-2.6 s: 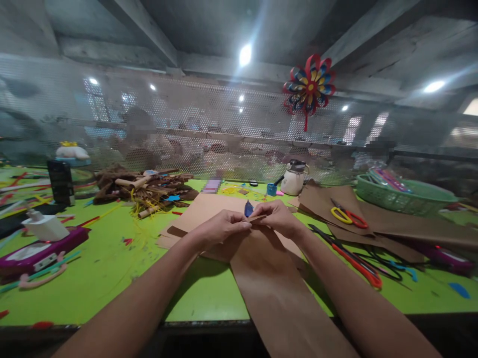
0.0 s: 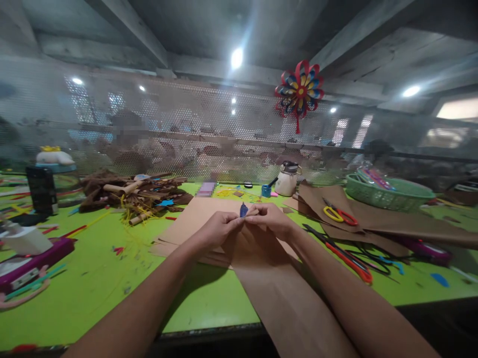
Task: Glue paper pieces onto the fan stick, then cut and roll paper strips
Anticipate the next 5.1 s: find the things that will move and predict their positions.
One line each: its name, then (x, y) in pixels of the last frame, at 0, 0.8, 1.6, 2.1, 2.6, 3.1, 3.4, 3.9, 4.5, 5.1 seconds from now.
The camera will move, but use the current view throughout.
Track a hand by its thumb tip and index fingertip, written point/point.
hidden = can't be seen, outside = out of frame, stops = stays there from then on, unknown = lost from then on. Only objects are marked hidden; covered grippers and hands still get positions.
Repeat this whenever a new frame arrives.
left hand: (247, 220)/(235, 232) (248, 218)/(233, 232) (246, 220)/(248, 230) (248, 223)/(242, 235) (250, 229)/(238, 240) (248, 231)/(242, 242) (247, 227)/(240, 234) (244, 224)/(236, 233) (248, 229)/(237, 237) (242, 232)/(235, 236)
right hand: (246, 221)/(249, 221) (257, 200)/(256, 208) (253, 208)/(258, 215) (251, 218)/(252, 219) (253, 224)/(257, 228) (256, 221)/(261, 225) (255, 219)/(259, 222) (252, 220)/(260, 226) (247, 224)/(255, 226) (257, 217)/(261, 222)

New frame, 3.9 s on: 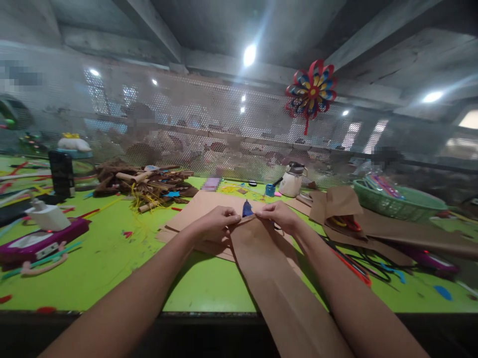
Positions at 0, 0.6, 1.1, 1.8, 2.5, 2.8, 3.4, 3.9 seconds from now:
long brown paper strip: (276, 286) (273, 291) (278, 291) (279, 281) (308, 297) (300, 274) (241, 278) (256, 297)
left hand: (247, 219)/(238, 227) (250, 224)/(239, 231) (244, 226)/(237, 230) (243, 220)/(243, 222) (245, 216)/(246, 212) (238, 210)/(238, 212) (230, 200)/(229, 206) (243, 223)/(241, 227)
right hand: (255, 216)/(262, 222) (250, 220)/(256, 222) (259, 214)/(263, 218) (258, 219)/(245, 206) (258, 192)/(259, 194) (267, 167)/(275, 166) (227, 201)/(233, 200) (243, 223)/(248, 224)

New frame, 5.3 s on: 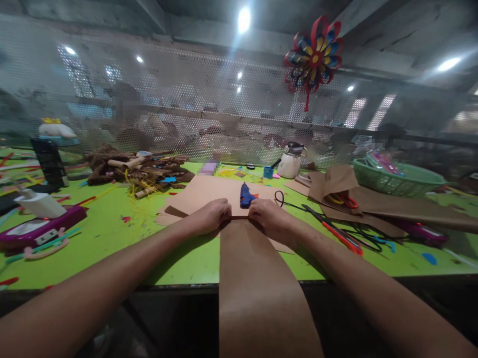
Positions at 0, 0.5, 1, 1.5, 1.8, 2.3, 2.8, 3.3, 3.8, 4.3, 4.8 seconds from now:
long brown paper strip: (258, 284) (260, 282) (259, 281) (243, 274) (250, 269) (253, 260) (258, 256) (263, 259) (271, 258) (271, 257) (263, 254)
left hand: (229, 215)/(230, 221) (230, 221)/(227, 227) (242, 215)/(236, 217) (244, 210)/(239, 218) (243, 203)/(240, 209) (241, 200)/(239, 209) (244, 201)/(238, 211) (246, 202)/(249, 210) (246, 205)/(241, 217) (241, 206)/(235, 215) (236, 202)/(231, 209)
right hand: (252, 217)/(253, 223) (255, 223)/(254, 223) (256, 226)/(255, 225) (255, 209)/(248, 206) (247, 205)/(249, 209) (247, 202)/(246, 201) (251, 197)/(246, 199) (251, 197)/(246, 202) (253, 191)/(254, 204) (258, 189)/(258, 203) (262, 188)/(261, 198)

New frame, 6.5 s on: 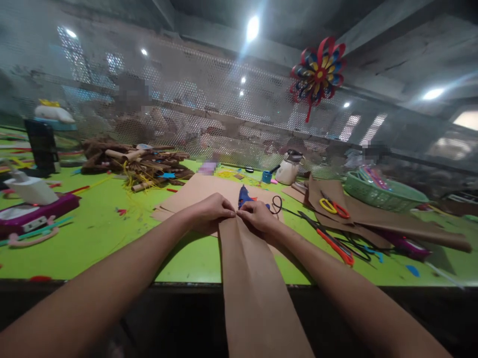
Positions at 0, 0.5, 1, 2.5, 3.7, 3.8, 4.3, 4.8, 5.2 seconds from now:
long brown paper strip: (255, 284) (247, 288) (246, 288) (227, 287) (224, 276) (224, 270) (236, 261) (235, 265) (240, 267)
left hand: (242, 216)/(239, 220) (237, 216)/(235, 218) (230, 216)/(233, 218) (225, 215)/(222, 217) (241, 204)/(234, 211) (240, 198)/(235, 204) (234, 198)/(228, 205) (236, 205)/(231, 212) (235, 208)/(227, 217)
right hand: (238, 213)/(240, 217) (240, 218)/(239, 220) (249, 217)/(248, 223) (252, 226)/(251, 225) (253, 206)/(249, 210) (251, 200)/(250, 212) (245, 197)/(247, 203) (239, 204)/(242, 208) (239, 204)/(242, 207)

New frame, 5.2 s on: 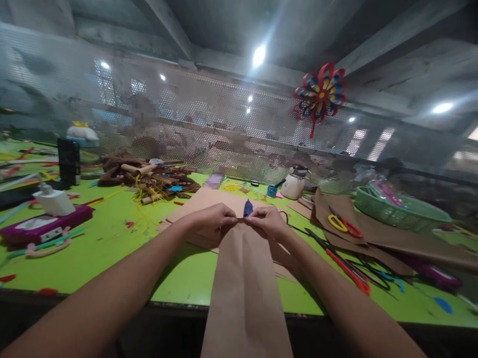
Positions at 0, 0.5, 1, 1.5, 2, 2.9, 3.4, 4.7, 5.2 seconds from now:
long brown paper strip: (244, 288) (239, 280) (245, 272) (246, 275) (249, 279) (252, 279) (261, 275) (390, 195) (253, 286)
left hand: (241, 223)/(232, 232) (246, 216)/(233, 225) (247, 217)/(239, 226) (247, 219)/(232, 227) (245, 220)/(235, 230) (239, 215)/(230, 224) (240, 209)/(232, 218) (241, 236)/(238, 238) (238, 229)/(232, 229)
right hand: (244, 219)/(248, 222) (246, 217)/(248, 220) (248, 214)/(254, 220) (248, 214)/(256, 221) (254, 213)/(261, 219) (263, 211)/(262, 215) (259, 216)/(250, 203) (245, 222)/(244, 233) (246, 229)/(248, 230)

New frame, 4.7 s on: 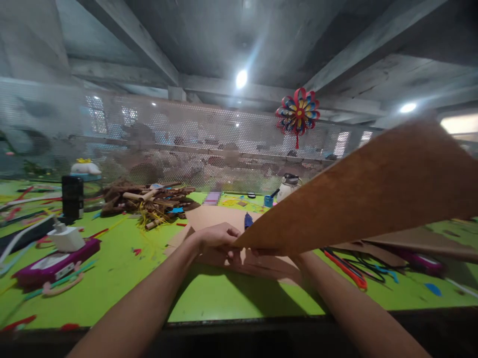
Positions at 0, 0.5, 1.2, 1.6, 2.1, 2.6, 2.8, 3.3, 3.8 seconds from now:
long brown paper strip: (362, 197) (261, 296) (259, 319) (261, 320) (266, 320) (251, 318) (250, 319) (249, 320) (251, 323)
left hand: (245, 248)/(243, 251) (242, 242)/(236, 243) (242, 245)/(240, 247) (246, 245)/(244, 247) (235, 248)/(241, 247) (236, 250)/(238, 251) (236, 252)/(239, 249) (243, 243)/(240, 244) (241, 242)/(237, 248)
right hand: (247, 235)/(248, 246) (249, 241)/(251, 242) (252, 247)/(251, 247) (253, 248)/(252, 251) (258, 243)/(260, 250) (256, 245)/(255, 249) (254, 245)/(254, 248) (257, 245)/(256, 248) (260, 250)/(261, 249)

